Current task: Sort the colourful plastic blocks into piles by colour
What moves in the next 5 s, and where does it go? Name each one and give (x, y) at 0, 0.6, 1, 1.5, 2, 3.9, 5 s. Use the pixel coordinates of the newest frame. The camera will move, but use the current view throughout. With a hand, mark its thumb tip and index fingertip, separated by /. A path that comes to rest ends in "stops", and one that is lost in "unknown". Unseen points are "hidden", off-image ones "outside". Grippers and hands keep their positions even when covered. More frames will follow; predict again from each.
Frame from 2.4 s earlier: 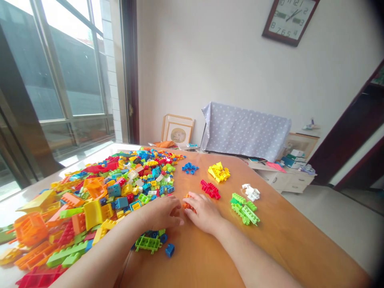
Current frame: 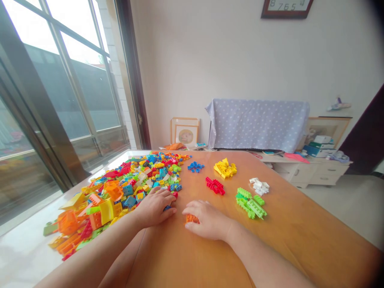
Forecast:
heap of mixed-colour blocks: (120, 196) (120, 196) (120, 196) (120, 196) (120, 196) (128, 205) (142, 201)
left hand: (176, 210)/(177, 204) (181, 198)/(182, 197) (184, 199)/(187, 197) (178, 202)/(181, 198) (156, 176)/(157, 172) (103, 188)/(106, 193) (113, 188)/(116, 191)
right hand: (188, 226)/(183, 217) (196, 222)/(189, 217) (199, 218)/(193, 215) (194, 219)/(190, 213) (190, 219)/(189, 206) outside/(86, 257) (93, 279)/(108, 244)

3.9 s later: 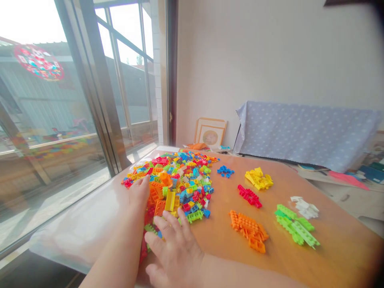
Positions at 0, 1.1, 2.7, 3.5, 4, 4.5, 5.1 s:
heap of mixed-colour blocks: (171, 196) (181, 195) (200, 187) (196, 188) (197, 185) (200, 187) (202, 193)
left hand: (149, 177)/(149, 181) (157, 178)/(157, 180) (169, 173)/(167, 174) unknown
right hand: (148, 272)/(149, 235) (152, 255)/(158, 228) (212, 221)/(208, 209) (210, 221)/(207, 206) (210, 218)/(206, 200) (211, 216)/(208, 200) (214, 215)/(213, 202)

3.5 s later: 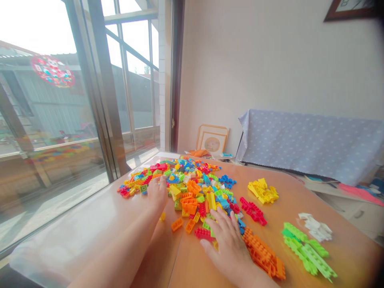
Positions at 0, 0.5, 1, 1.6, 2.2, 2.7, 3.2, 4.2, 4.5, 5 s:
heap of mixed-colour blocks: (195, 200) (195, 193) (198, 195) (201, 203) (208, 204) (205, 202) (213, 206) stops
pile of orange blocks: (264, 254) (264, 254) (264, 254) (264, 254) (264, 254) (264, 254) (264, 254) (259, 233) (258, 232) (258, 229)
right hand: (209, 240)/(205, 222) (209, 236)/(206, 214) (210, 234)/(207, 215) (214, 234)/(212, 217) (217, 234)/(213, 219) (234, 217)/(228, 216) (258, 207)/(254, 204) (256, 238)/(251, 222) (256, 236)/(252, 223) (257, 234)/(254, 221)

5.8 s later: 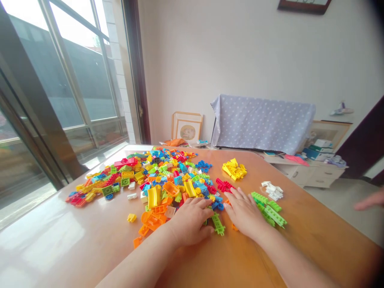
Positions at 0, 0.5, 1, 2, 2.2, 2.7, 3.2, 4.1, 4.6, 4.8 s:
heap of mixed-colour blocks: (177, 196) (177, 196) (180, 198) (196, 195) (196, 196) (194, 195) (192, 202) (187, 202) stops
left hand: (213, 232)/(216, 219) (178, 177)/(179, 174) (170, 177)/(166, 177) (195, 184)/(197, 198) (196, 187)/(197, 199) (193, 185)/(194, 191) (169, 167)/(173, 170) (102, 170)/(120, 168) stops
right hand: (227, 204)/(224, 194) (210, 186)/(207, 182) (187, 187)/(190, 179) (208, 196)/(209, 197) (208, 196)/(211, 198) (207, 199)/(209, 203) (210, 195)/(206, 194) (210, 197)/(207, 193) (160, 243)/(156, 219) (122, 263)/(125, 235)

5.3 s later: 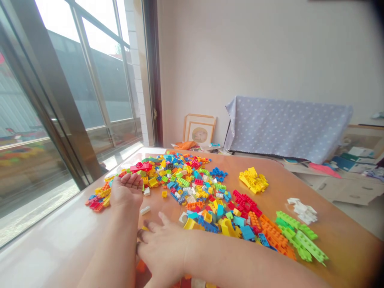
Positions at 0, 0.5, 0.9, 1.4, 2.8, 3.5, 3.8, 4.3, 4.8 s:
heap of mixed-colour blocks: (213, 228) (219, 217) (208, 220) (200, 215) (192, 219) (196, 221) (199, 220) (205, 219) (206, 234)
pile of blue blocks: (218, 174) (218, 174) (218, 174) (218, 174) (218, 174) (218, 174) (218, 174) (215, 171) (201, 182)
left hand: (118, 178)/(130, 175) (149, 174)/(151, 176) (177, 183)/(175, 181) (181, 185)/(180, 182) (168, 176)/(168, 175) (168, 178)/(166, 185) (172, 180)/(169, 183) (192, 191)/(191, 186) (190, 192)/(184, 200)
right hand: outside/(131, 251) (163, 251)/(167, 234) (196, 181)/(197, 174) (189, 174)/(192, 170) (186, 168)/(187, 166) (175, 208)/(171, 194) (191, 175)/(187, 173) (211, 173)/(213, 168) (203, 191)/(200, 188)

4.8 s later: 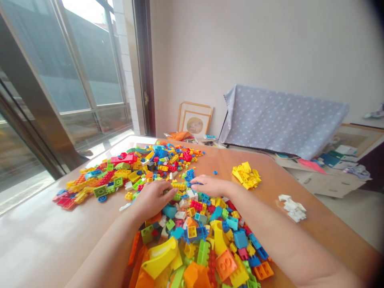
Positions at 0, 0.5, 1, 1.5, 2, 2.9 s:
heap of mixed-colour blocks: (192, 236) (191, 230) (190, 223) (192, 229) (191, 235) (196, 238)
pile of blue blocks: (191, 178) (187, 181) (184, 188) (190, 189) stops
left hand: (177, 190)/(170, 198) (171, 182)/(172, 183) (176, 184)/(177, 174) (182, 195)/(182, 193) (185, 198)/(183, 201) (184, 194)/(183, 187)
right hand: (192, 188)/(190, 184) (194, 177)/(189, 177) (177, 181)/(180, 186) (203, 167)/(201, 169) (205, 191)/(203, 194) unknown

